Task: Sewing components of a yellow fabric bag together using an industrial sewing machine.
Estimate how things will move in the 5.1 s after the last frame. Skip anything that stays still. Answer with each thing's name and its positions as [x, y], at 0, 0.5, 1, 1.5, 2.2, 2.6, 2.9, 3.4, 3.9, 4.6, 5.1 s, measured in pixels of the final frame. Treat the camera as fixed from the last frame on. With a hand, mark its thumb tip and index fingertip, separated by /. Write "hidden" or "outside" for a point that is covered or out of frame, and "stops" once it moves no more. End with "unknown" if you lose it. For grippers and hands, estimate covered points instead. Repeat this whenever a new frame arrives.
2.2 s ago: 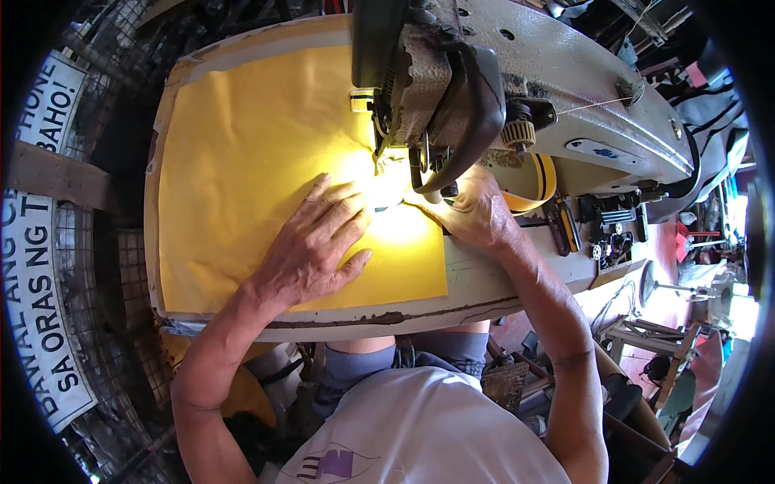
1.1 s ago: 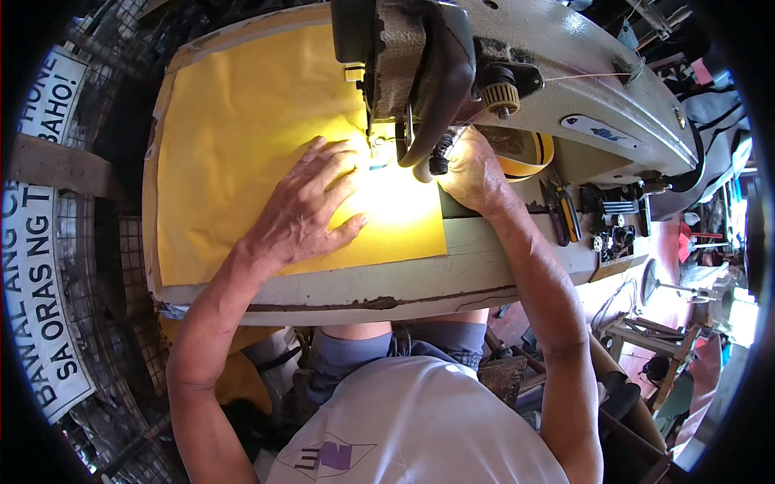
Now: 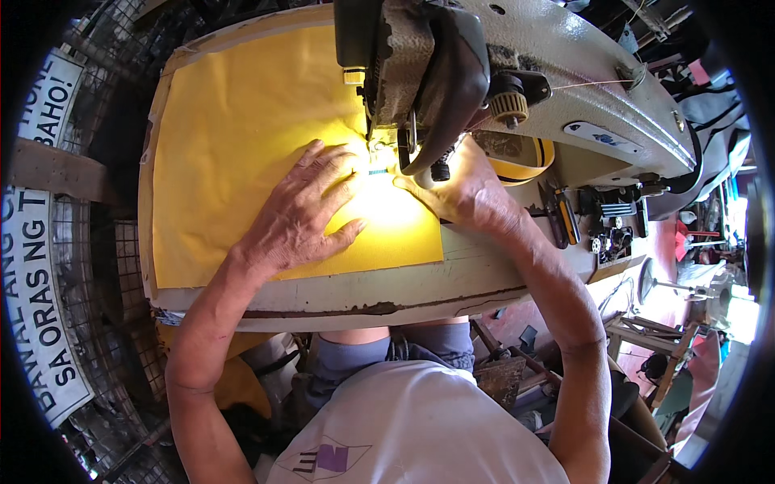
yellow fabric bag panel with striped strap: [285, 157] [283, 156] [286, 158] [283, 156] [281, 151] [285, 160] [284, 160] [282, 156] [283, 158] [285, 138] [279, 141]
right hand: [419, 185]/[417, 173] [425, 191]/[403, 175] [420, 187]/[413, 176] [414, 186]/[417, 181] [598, 226]/[618, 209] [599, 225]/[605, 210] [600, 224]/[605, 210] [601, 226]/[606, 210] [413, 202]/[393, 181] [473, 216]/[471, 191] [693, 140]/[689, 124]

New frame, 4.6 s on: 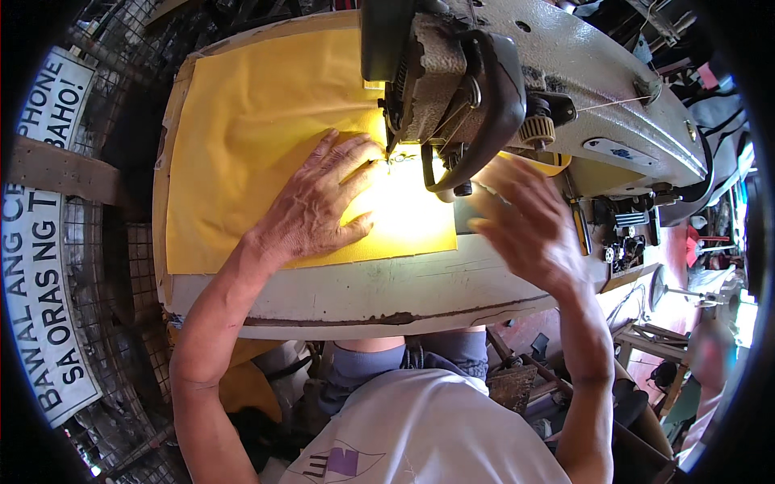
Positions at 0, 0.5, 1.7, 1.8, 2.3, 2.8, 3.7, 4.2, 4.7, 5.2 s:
yellow fabric bag panel with striped strap: [303, 148] [296, 151] [354, 254] [356, 255] [354, 255] [355, 247] [351, 233] [352, 246] [448, 242] [450, 241]
left hand: [370, 213]/[377, 167] [362, 201]/[376, 160] [381, 233]/[378, 190] [382, 228]/[379, 184] [360, 201]/[374, 167] [371, 217]/[384, 187] [359, 195]/[371, 153] [360, 204]/[375, 158] [421, 229]/[383, 192] [418, 239]/[385, 187]
right hand: [489, 227]/[488, 203] [703, 146]/[699, 130] [504, 243]/[502, 229] [449, 235]/[445, 216] [417, 215]/[409, 183] [420, 219]/[410, 193] [712, 131]/[712, 123] [414, 363]/[416, 325] [551, 187]/[561, 139] [556, 191]/[574, 143]

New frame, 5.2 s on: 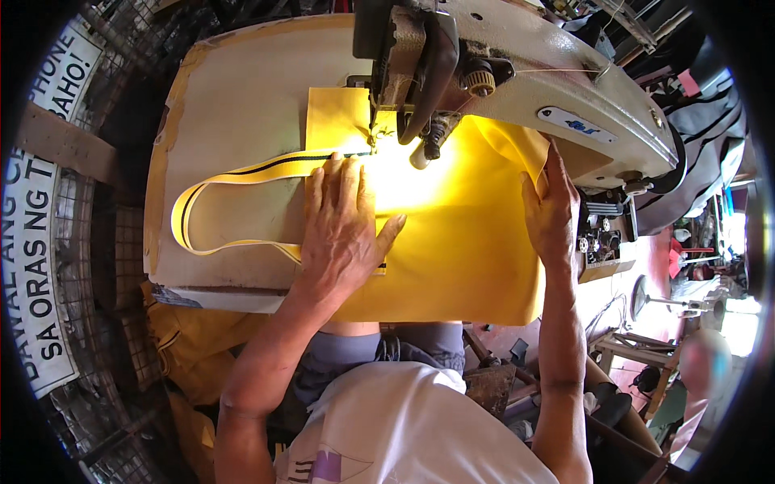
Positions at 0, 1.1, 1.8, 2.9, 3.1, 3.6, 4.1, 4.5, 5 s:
yellow fabric bag panel with striped strap: [426, 220] [431, 216] [429, 216] [359, 139] [359, 132] [366, 127] [362, 127] [362, 125] [304, 133]
left hand: [397, 218]/[367, 167] [369, 177]/[360, 131] [351, 94]/[352, 76] [370, 210]/[365, 154] [368, 205]/[365, 149] [361, 190]/[363, 138] [363, 188]/[364, 137] [363, 190]/[360, 138] [351, 196]/[359, 154]
right hand: [528, 179]/[544, 134] [665, 120]/[662, 124] [522, 305]/[545, 285] [414, 200]/[398, 170] [413, 196]/[404, 177] [615, 181]/[620, 147] [669, 137]/[668, 128] [666, 179]/[667, 178] [568, 219]/[586, 194]

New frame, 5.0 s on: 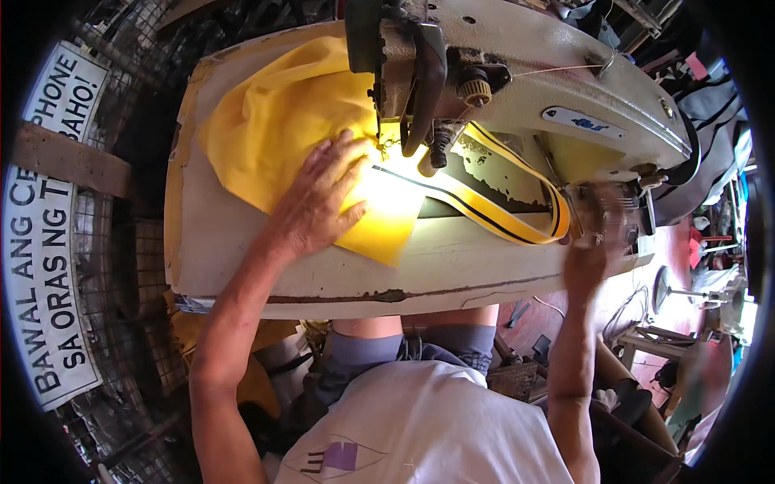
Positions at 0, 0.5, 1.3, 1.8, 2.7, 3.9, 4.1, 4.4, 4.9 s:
yellow fabric bag panel with striped strap: [315, 143] [311, 164] [306, 139] [313, 143] [308, 148] [309, 151] [308, 157] [283, 156] [237, 223]
left hand: [365, 202]/[371, 161] [386, 215]/[372, 166] [381, 209]/[370, 154] [384, 210]/[372, 154] [387, 209]/[376, 159] [357, 154]/[376, 120] [353, 159]/[367, 123] [336, 142]/[339, 109] [264, 192]/[247, 164]
right hand: [583, 216]/[600, 190] [407, 221]/[413, 189] [474, 223]/[477, 180] [602, 227]/[622, 209] [654, 204]/[674, 186] [689, 192]/[690, 177] [695, 164]/[692, 155] [690, 132]/[689, 117] [691, 143]/[690, 137]

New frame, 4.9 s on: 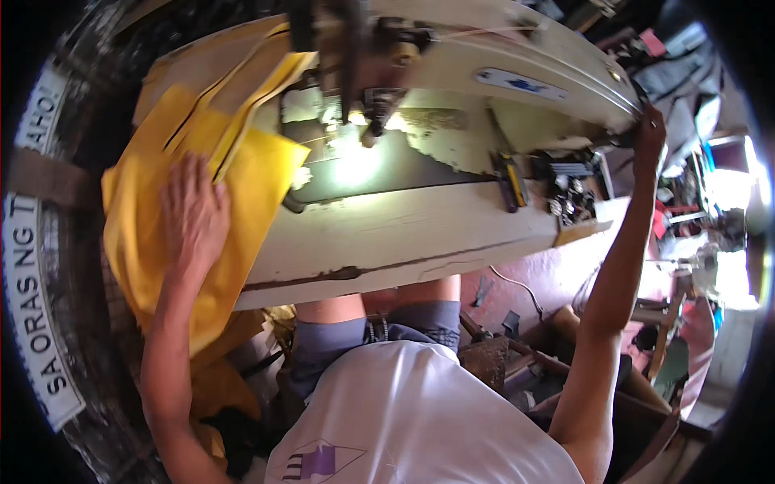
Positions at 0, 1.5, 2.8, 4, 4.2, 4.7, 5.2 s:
yellow fabric bag panel with striped strap: [194, 218] [203, 236] [177, 242] [95, 240] [95, 238] [149, 248] [224, 208]
small dark thread snips: [501, 186] [270, 184] [333, 188] [150, 187] [156, 204] [344, 187] [419, 172]
left hand: [217, 185]/[201, 158] [242, 161]/[241, 159] [261, 214]/[229, 198] [75, 265]/[79, 231] [75, 265]/[79, 231] [118, 151]/[155, 120] [130, 165]/[144, 175]
right hand: [645, 110]/[644, 106] [263, 192]/[278, 184] [323, 200]/[332, 178] [145, 200]/[161, 181] [152, 210]/[166, 193] [338, 194]/[342, 175] [413, 178]/[416, 153]

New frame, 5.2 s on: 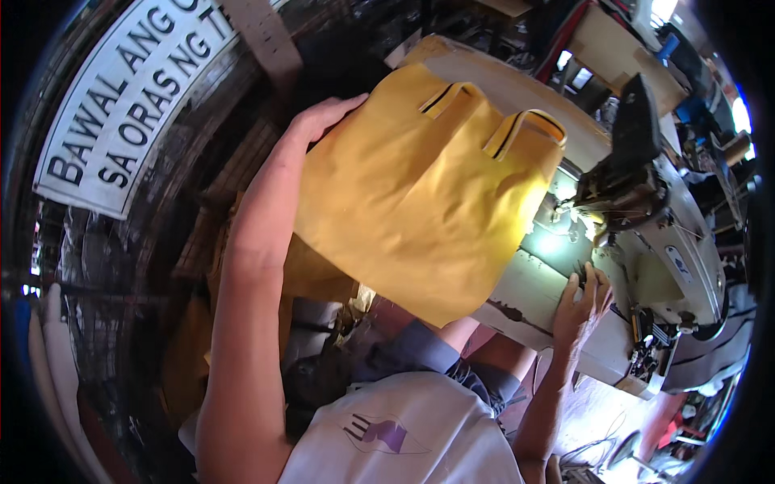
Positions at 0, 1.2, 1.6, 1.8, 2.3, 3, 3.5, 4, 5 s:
yellow fabric bag panel with striped strap: [418, 194] [302, 168] [292, 241] [294, 241] [290, 242] [289, 241] [292, 243] stops
left hand: [369, 94]/[367, 110] [204, 181]/[193, 167] [265, 272]/[243, 263] [261, 265]/[238, 259] [328, 277]/[329, 259] [310, 244]/[300, 236] [283, 253]/[271, 235] [272, 259]/[272, 235] [281, 243]/[276, 241]

